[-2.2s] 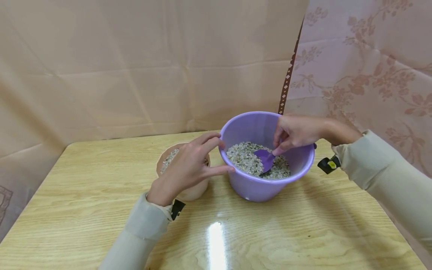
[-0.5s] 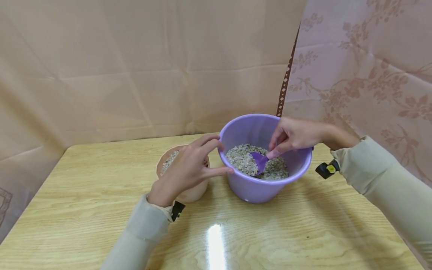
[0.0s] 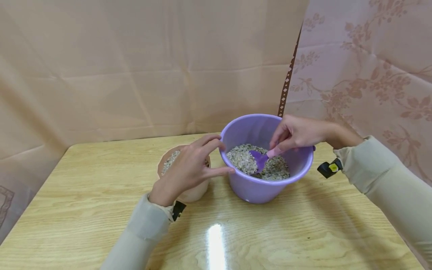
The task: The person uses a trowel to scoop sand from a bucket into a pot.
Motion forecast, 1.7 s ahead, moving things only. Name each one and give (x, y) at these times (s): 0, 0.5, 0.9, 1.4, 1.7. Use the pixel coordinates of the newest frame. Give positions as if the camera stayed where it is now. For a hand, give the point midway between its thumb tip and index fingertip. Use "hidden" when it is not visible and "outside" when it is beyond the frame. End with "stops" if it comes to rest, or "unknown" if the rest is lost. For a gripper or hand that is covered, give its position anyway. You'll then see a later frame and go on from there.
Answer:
purple trowel with pink handle: (261, 159) (260, 157) (259, 155) (261, 153) (261, 150)
right hand: (272, 154) (272, 152) (272, 150) (274, 148) (276, 144)

